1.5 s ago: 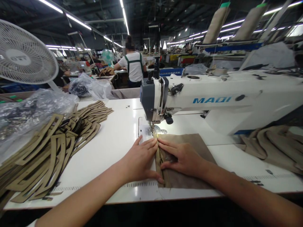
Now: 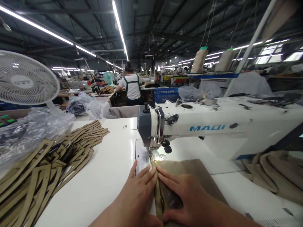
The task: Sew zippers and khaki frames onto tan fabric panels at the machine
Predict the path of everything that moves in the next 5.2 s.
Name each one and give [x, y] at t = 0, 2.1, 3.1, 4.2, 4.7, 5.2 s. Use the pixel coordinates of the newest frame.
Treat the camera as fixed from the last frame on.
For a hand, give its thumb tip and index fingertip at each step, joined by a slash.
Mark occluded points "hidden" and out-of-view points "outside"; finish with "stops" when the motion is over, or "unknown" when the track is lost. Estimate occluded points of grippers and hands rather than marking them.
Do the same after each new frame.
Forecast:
tan fabric panel with zipper: [189, 186] [186, 190] [188, 187] [189, 177] [190, 176] [191, 176]
khaki slotted frame: hidden hidden [159, 198] [158, 181] [158, 179] [157, 177]
right hand: [165, 223]/[156, 174] [162, 215]/[155, 172] [163, 210]/[151, 176] [162, 196]/[152, 170] unknown

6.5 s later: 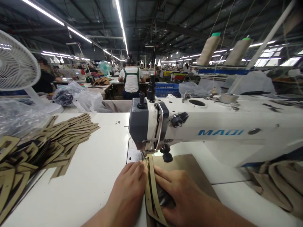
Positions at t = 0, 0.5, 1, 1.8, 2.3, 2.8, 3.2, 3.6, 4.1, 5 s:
tan fabric panel with zipper: [182, 180] [184, 187] [178, 175] [178, 177] [179, 175] [177, 168] [177, 165] [175, 168] [176, 169] [176, 165]
khaki slotted frame: [152, 190] [153, 191] [152, 174] [144, 162] [149, 169] [151, 168] [149, 163] [148, 163] [148, 167] [149, 168]
metal thread snips: [164, 201] [164, 197] [162, 183] outside outside [161, 217] [161, 206] [159, 205] [163, 208] [163, 204]
left hand: [148, 181]/[152, 173] [145, 178]/[150, 173] [145, 173]/[148, 172] [138, 170]/[145, 172] [141, 179]/[148, 183] [142, 176]/[150, 176] [142, 175]/[148, 176] [141, 177]/[145, 181] [141, 185]/[148, 186] [144, 185]/[150, 184]
right hand: [161, 208]/[144, 174] [159, 204]/[149, 171] [157, 190]/[150, 169] [162, 216]/[150, 196] [163, 209]/[149, 198] [160, 199]/[151, 192] [158, 194]/[149, 186] [158, 193]/[148, 188] [164, 199]/[149, 187] [162, 195]/[151, 191]

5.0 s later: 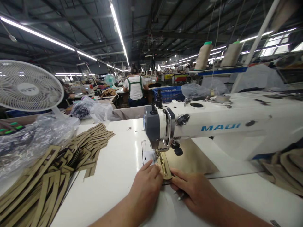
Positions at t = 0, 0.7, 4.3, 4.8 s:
tan fabric panel with zipper: [187, 160] [188, 159] [179, 161] [182, 163]
left hand: [161, 178]/[166, 178] [162, 177]/[167, 175] [159, 188]/[160, 182] [159, 187]/[161, 183]
right hand: [178, 187]/[168, 185] [170, 160]/[167, 164] unknown

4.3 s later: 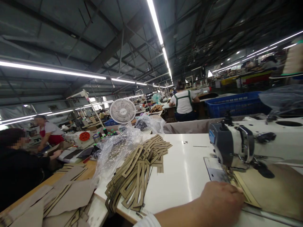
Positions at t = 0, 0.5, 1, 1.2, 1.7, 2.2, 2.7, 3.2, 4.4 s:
tan fabric panel with zipper: [272, 188] [278, 191] [286, 188] [287, 183] [292, 188] [292, 186] [291, 186] [283, 177] [281, 173]
khaki slotted frame: [244, 188] [241, 186] [241, 178] [241, 176] [243, 183] [242, 181] [241, 182] [238, 177] [232, 173]
metal thread snips: hidden hidden hidden [274, 217] [273, 224] [274, 221] [265, 218] [253, 199] [245, 188]
left hand: [238, 207]/[240, 204] [238, 205]/[242, 204] [234, 187]/[244, 190] [234, 185]/[243, 189] [239, 191]/[250, 196] [247, 196]/[251, 200] [245, 198]/[250, 202] [238, 183]/[237, 189] [230, 176]/[231, 181]

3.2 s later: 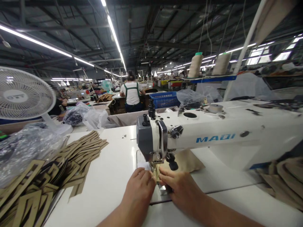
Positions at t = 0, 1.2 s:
metal thread snips: [165, 190] [162, 180]
left hand: [156, 181]/[156, 186] [152, 173]/[153, 177]
right hand: [167, 183]/[159, 183] [166, 174]/[155, 170]

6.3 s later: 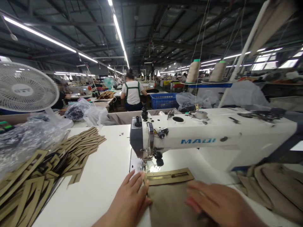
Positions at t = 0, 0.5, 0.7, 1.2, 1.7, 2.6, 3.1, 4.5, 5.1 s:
tan fabric panel with zipper: [172, 201] [173, 210] [173, 216] [169, 202] [169, 203] [170, 208] [179, 161] [170, 172] [169, 166]
khaki slotted frame: [169, 177] [169, 179] [168, 178] hidden hidden hidden [168, 165] [174, 184] [169, 179]
metal thread snips: hidden [160, 194] [159, 187] [158, 173] [159, 172] [165, 169] [172, 179] hidden [166, 193]
left hand: [149, 195]/[151, 183] [147, 187]/[148, 189] [145, 183]/[148, 187] [147, 181]/[146, 180] [147, 177]/[145, 178] [145, 199]/[147, 181] unknown
right hand: [195, 197]/[188, 191] [161, 183]/[159, 188] [161, 181]/[159, 186] [159, 178]/[158, 182] [156, 176]/[159, 179] [164, 173]/[165, 174] [175, 173]/[170, 176] [164, 156]/[164, 158] [164, 188]/[152, 180]

